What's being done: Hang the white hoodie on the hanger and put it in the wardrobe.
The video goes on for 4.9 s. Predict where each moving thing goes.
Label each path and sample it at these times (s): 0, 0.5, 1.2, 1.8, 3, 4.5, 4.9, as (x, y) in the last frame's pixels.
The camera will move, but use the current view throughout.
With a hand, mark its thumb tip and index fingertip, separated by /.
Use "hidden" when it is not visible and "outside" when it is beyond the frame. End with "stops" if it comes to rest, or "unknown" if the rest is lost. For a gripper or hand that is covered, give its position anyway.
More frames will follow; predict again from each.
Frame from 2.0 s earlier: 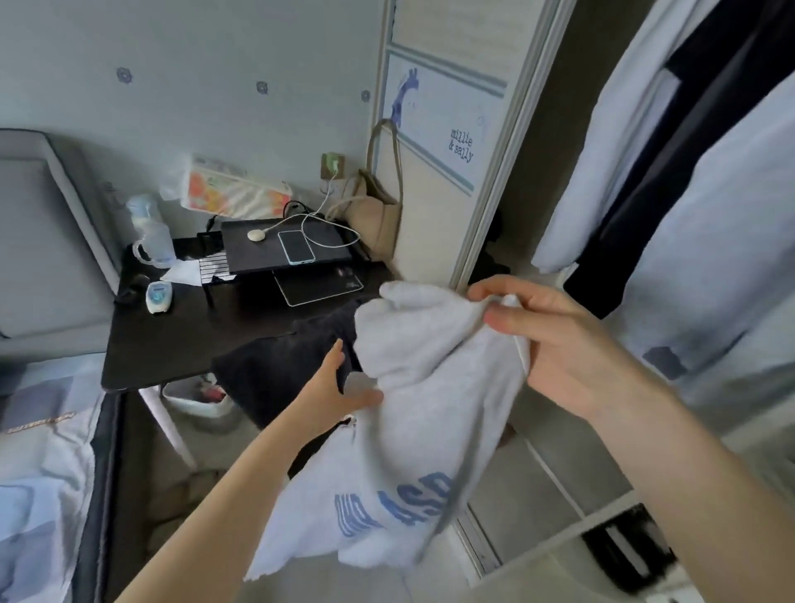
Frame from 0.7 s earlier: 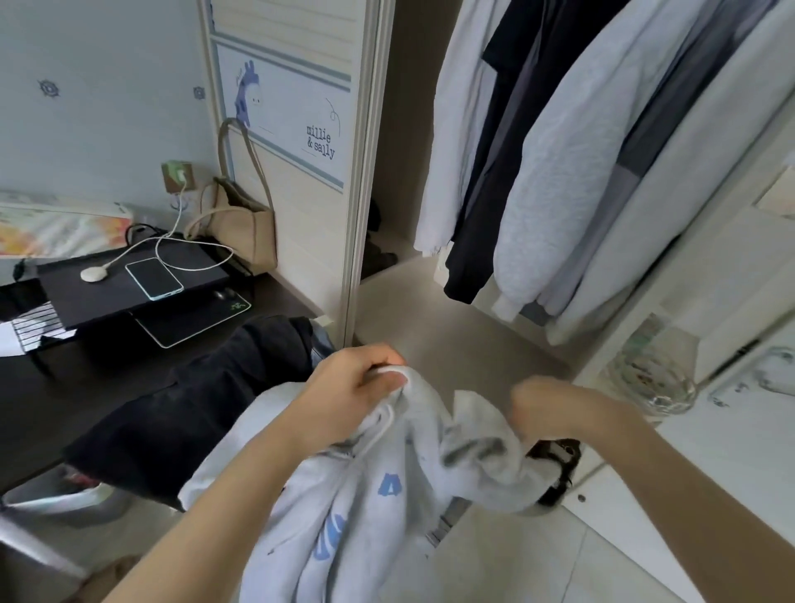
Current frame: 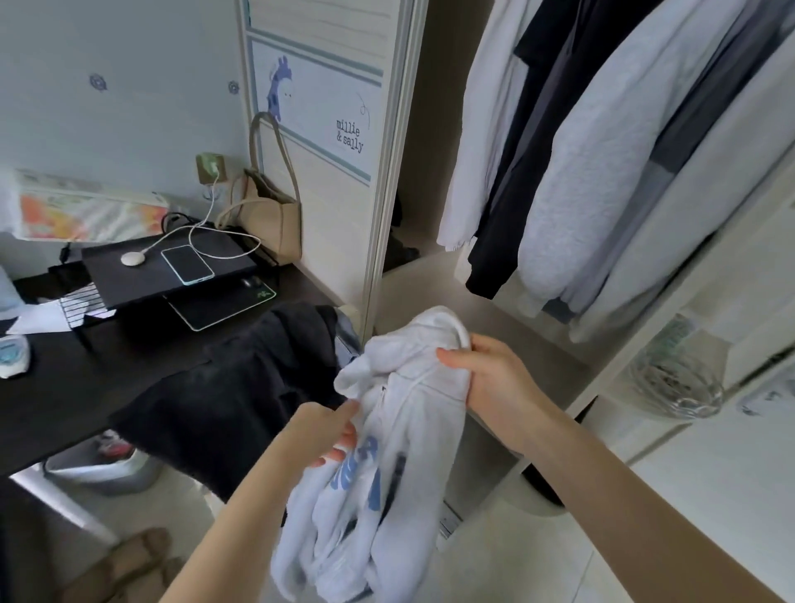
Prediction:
white hoodie with blue lettering: (379, 460) (411, 492) (397, 467) (390, 394) (445, 302) (413, 221) (423, 206)
left hand: (353, 405)/(353, 443) (402, 406)/(393, 418) (401, 384)/(397, 385) (351, 311)/(346, 308) (438, 293)/(401, 284) (417, 160)/(416, 155) (402, 148)/(390, 153)
right hand: (434, 353)/(420, 343) (437, 395)/(427, 374) (477, 479)/(487, 467) (494, 324)/(505, 319) (483, 235)/(479, 214) (476, 206)/(477, 213) (495, 162)/(503, 165)

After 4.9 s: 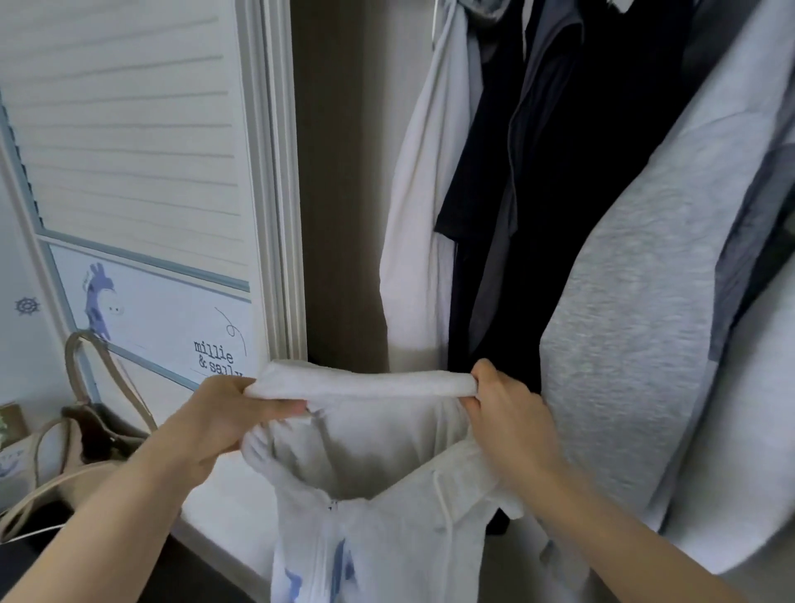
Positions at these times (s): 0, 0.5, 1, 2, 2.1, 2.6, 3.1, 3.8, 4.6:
white hoodie with blue lettering: (373, 510) (333, 383) (331, 305) (331, 326) (334, 335) (383, 455) (374, 553) (381, 537) outside
white wire hanger: hidden outside outside (385, 5) (385, 15) (465, 255) (547, 471) (558, 423) (610, 516)
left hand: (308, 411)/(288, 410) (306, 242)/(292, 241) (322, 192)/(295, 216) (325, 210)/(293, 229) (329, 218)/(290, 226) (363, 267)/(354, 271) (335, 311)/(327, 313) (351, 350)/(356, 346) (571, 465)/(513, 452)
right hand: (462, 384)/(478, 391) (421, 324)/(436, 328) (365, 3)/outside outside (439, 21)/(423, 14) (534, 295)/(550, 335) (627, 462)/(705, 513) (645, 436)/(653, 475) (598, 447)/(600, 495)

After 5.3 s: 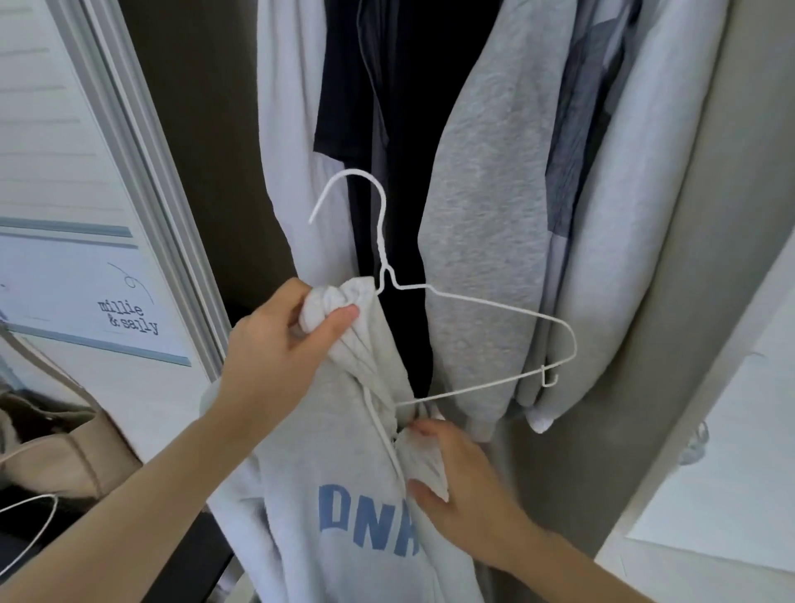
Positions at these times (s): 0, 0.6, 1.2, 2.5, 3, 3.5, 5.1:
white hoodie with blue lettering: (348, 479) (330, 482) (385, 481) (331, 440) (260, 265) (132, 217) (264, 62)
white wire hanger: (391, 329) (281, 356) (352, 341) (297, 267) (221, 1) outside outside
left hand: (346, 307)/(326, 307) (231, 337)/(204, 362) (312, 334)/(294, 348) (187, 256)/(156, 308) (155, 28)/(189, 28) (132, 141)/(70, 33) (259, 73)/(237, 17)
right hand: (407, 482)/(402, 439) (484, 437)/(509, 432) (446, 353)/(457, 321) (426, 290)/(423, 310) outside/(271, 66) outside outside

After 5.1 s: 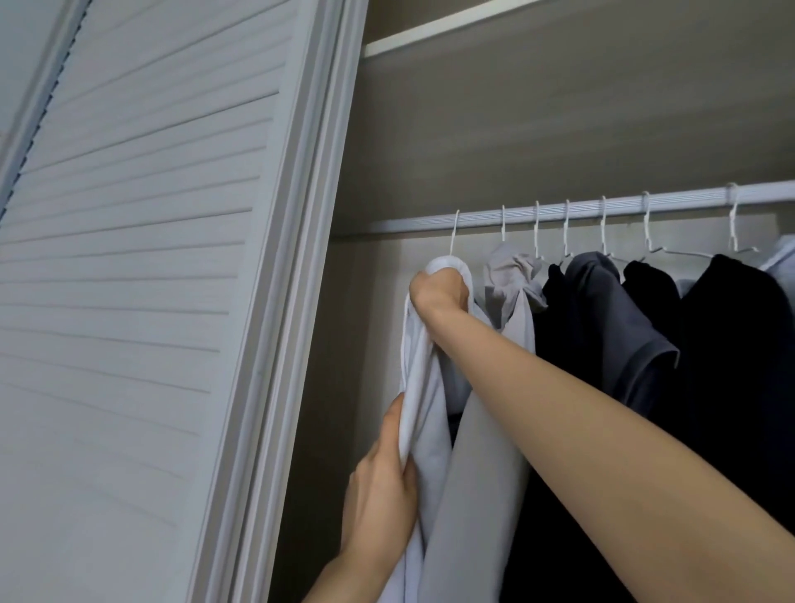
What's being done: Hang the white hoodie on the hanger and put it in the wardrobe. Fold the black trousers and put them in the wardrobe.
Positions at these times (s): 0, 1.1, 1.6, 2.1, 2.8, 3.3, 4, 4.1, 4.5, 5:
white hoodie with blue lettering: (425, 435) outside outside outside outside outside outside outside hidden hidden
left hand: (411, 440)/(409, 389) outside unknown
right hand: (422, 280)/(426, 285) (510, 578)/(498, 488) unknown

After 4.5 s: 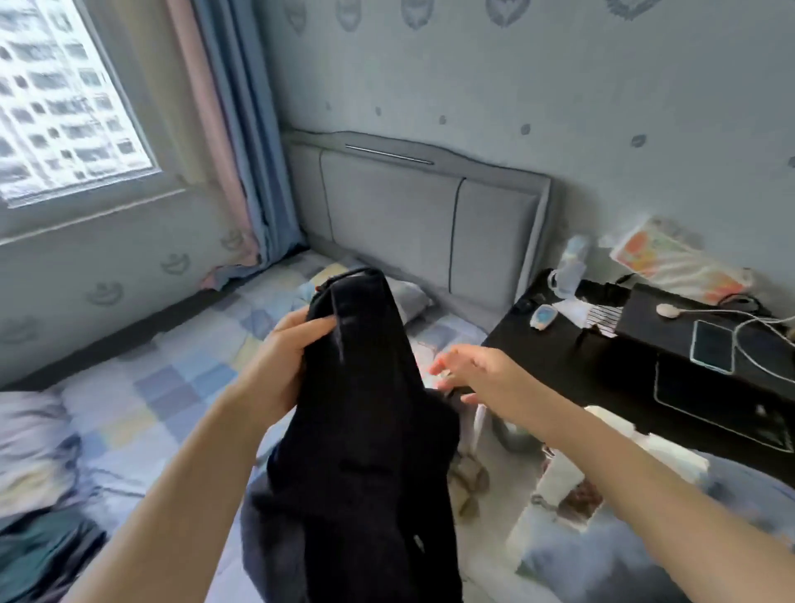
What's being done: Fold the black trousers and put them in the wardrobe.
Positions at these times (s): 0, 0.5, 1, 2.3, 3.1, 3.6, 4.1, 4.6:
black trousers: (360, 460) (191, 472) (185, 434) (286, 400) (265, 379) (215, 332) (172, 352) (183, 399)
left hand: (341, 319)/(352, 323) (125, 327)/(138, 334) (118, 382)/(125, 365) (172, 436)/(160, 432) (52, 354)/(49, 384) outside outside (72, 358)/(35, 352)
right hand: (435, 355)/(428, 374) (249, 435)/(251, 416) (191, 299)/(184, 291) (334, 269)/(331, 275) (289, 242)/(325, 238) (224, 135)/(246, 153) (217, 238)/(251, 231) (186, 293)/(174, 277)

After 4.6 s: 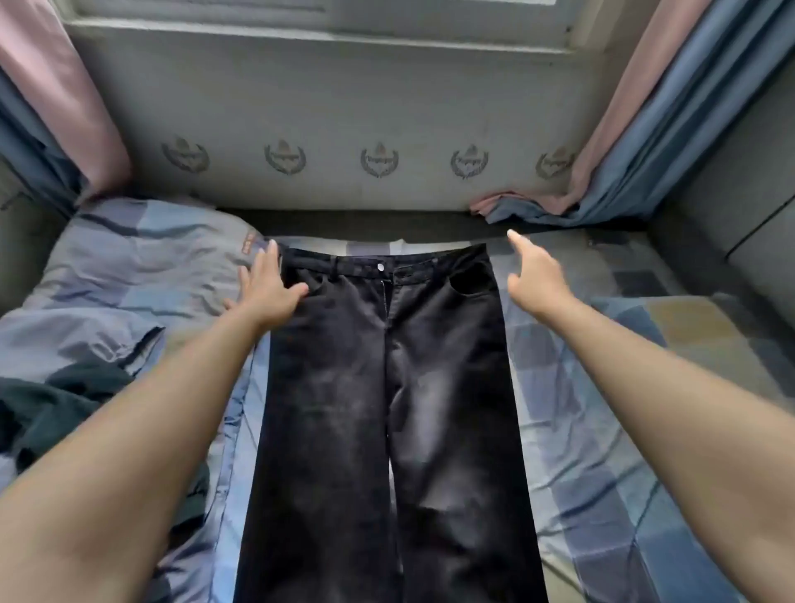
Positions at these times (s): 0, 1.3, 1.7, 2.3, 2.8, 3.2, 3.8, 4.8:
black trousers: (391, 435) (384, 558) (391, 523) (388, 478) (384, 475) (385, 492) (390, 534) (383, 544)
left hand: (300, 283)/(267, 244) outside (286, 521)/(271, 511) (298, 393)/(305, 384) (343, 428)/(343, 404) (368, 490)/(369, 457) outside/(427, 599) (445, 602)/(451, 593)
right hand: (516, 278)/(514, 231) outside (438, 492)/(436, 500) (464, 393)/(483, 397) (465, 399)/(477, 400) (474, 424)/(476, 440) (508, 554)/(515, 557) (453, 446)/(453, 440)

